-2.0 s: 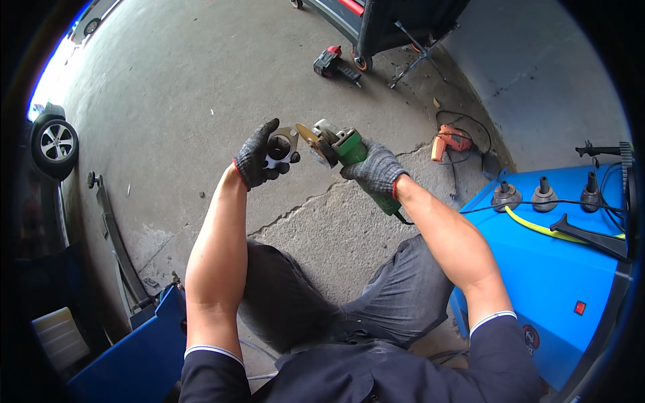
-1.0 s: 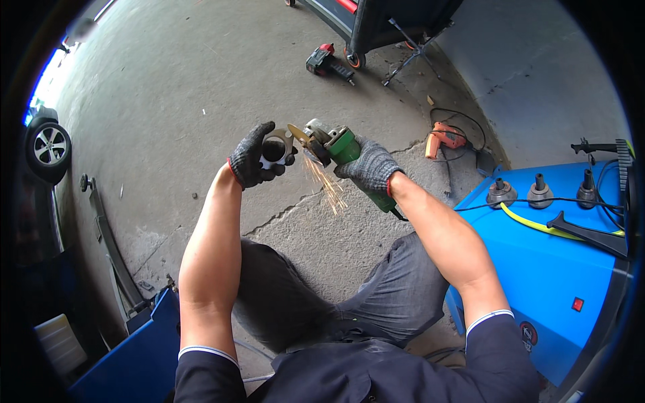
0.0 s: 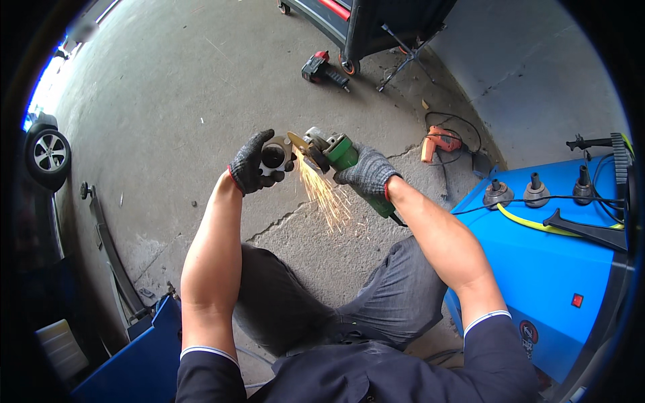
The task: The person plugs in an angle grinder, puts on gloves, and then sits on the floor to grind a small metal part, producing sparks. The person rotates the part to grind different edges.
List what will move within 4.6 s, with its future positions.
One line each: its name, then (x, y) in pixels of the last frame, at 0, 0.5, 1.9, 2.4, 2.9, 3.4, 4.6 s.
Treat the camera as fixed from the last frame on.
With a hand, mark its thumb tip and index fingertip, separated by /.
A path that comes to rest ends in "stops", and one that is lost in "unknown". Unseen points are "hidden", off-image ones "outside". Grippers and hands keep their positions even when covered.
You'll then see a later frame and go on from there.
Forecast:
left hand: (271, 130)/(288, 150) (271, 131)/(288, 148) (279, 150)/(289, 148) (280, 150)/(286, 143) (280, 158)/(290, 148) (282, 160)/(289, 148) (274, 131)/(295, 153)

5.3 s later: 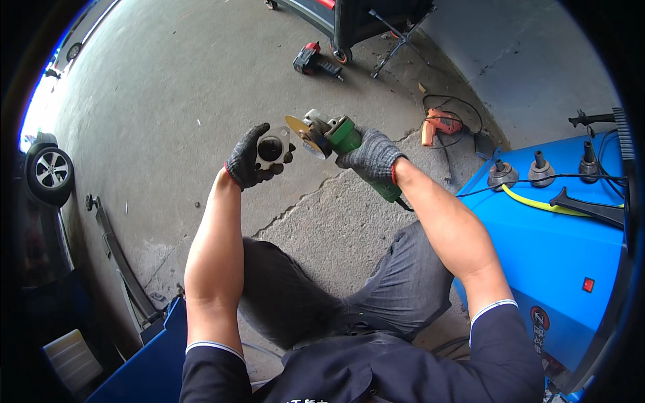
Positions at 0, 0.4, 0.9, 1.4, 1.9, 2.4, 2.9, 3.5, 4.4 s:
left hand: (265, 123)/(290, 146) (266, 124)/(291, 147) (279, 154)/(283, 141) (276, 141)/(288, 142) (281, 164)/(282, 139) (280, 154)/(284, 139) (278, 160)/(279, 134) (281, 164)/(277, 134) (268, 125)/(289, 142)

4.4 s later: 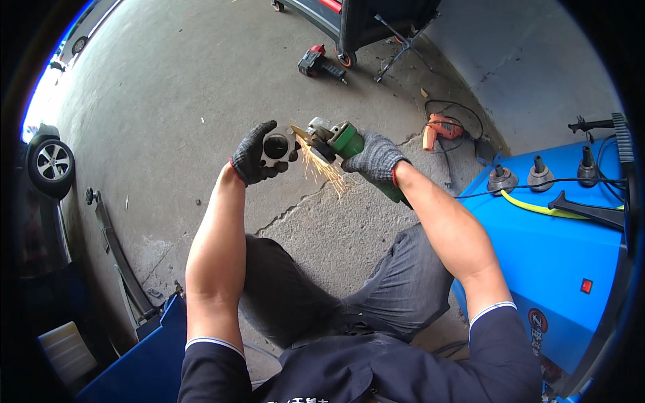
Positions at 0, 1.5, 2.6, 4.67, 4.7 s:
left hand: (273, 124)/(292, 142) (271, 120)/(290, 139) (271, 122)/(289, 135) (283, 163)/(281, 129) (282, 164)/(280, 129)

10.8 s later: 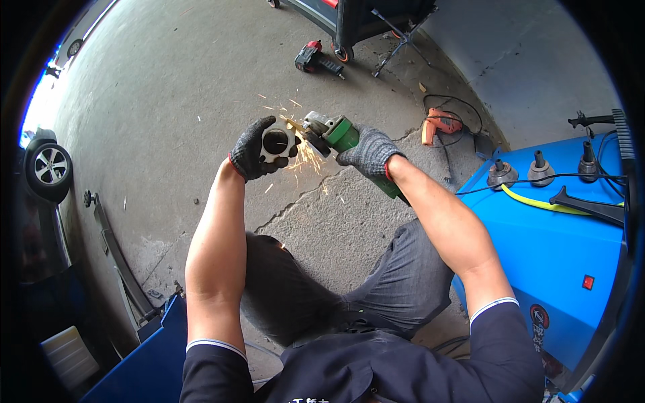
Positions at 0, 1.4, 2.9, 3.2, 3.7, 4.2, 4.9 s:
green angle grinder: (342, 135) (342, 135) (346, 139) (347, 134) (346, 141) (349, 137) (368, 123)
metal flange with round hole: (275, 141) (278, 142) (275, 141) (268, 146) (269, 160) (263, 154) (264, 134)
left hand: (281, 162)/(280, 123) (284, 153)/(292, 132) (273, 120)/(294, 136) (271, 132)/(285, 136) (277, 139)/(283, 164) (264, 129)/(280, 153) (277, 142)/(270, 110)
right hand: (339, 161)/(349, 144) (342, 162)/(352, 144) (345, 163)/(354, 146) (350, 157)/(357, 135) (356, 157)/(357, 129) (358, 153)/(360, 128) (365, 144)/(371, 117)

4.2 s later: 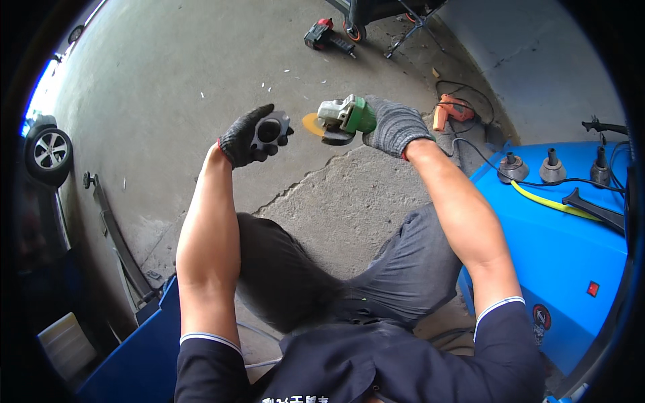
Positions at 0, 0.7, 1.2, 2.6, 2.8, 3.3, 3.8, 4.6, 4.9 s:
green angle grinder: (361, 117) (382, 104) (369, 121) (364, 127) (368, 125) (367, 127) (367, 129) stops
metal flange with round hole: (269, 131) (271, 110) (279, 120) (288, 127) (289, 127) (294, 132) (294, 136) stops
left hand: (272, 105)/(288, 130) (285, 118)/(279, 85) (280, 130)/(283, 97) (289, 137)/(297, 106) (287, 138)/(295, 107) (294, 142)/(302, 113) (297, 143)/(304, 117) (290, 145)/(301, 119) (288, 145)/(299, 118)
right hand: (371, 134)/(373, 108) (378, 125)/(385, 98) (372, 141)/(371, 114) (368, 147)/(368, 120) (371, 146)/(371, 119) (372, 147)/(371, 122) (372, 149)/(372, 124) (375, 150)/(375, 126) (375, 154)/(373, 129)

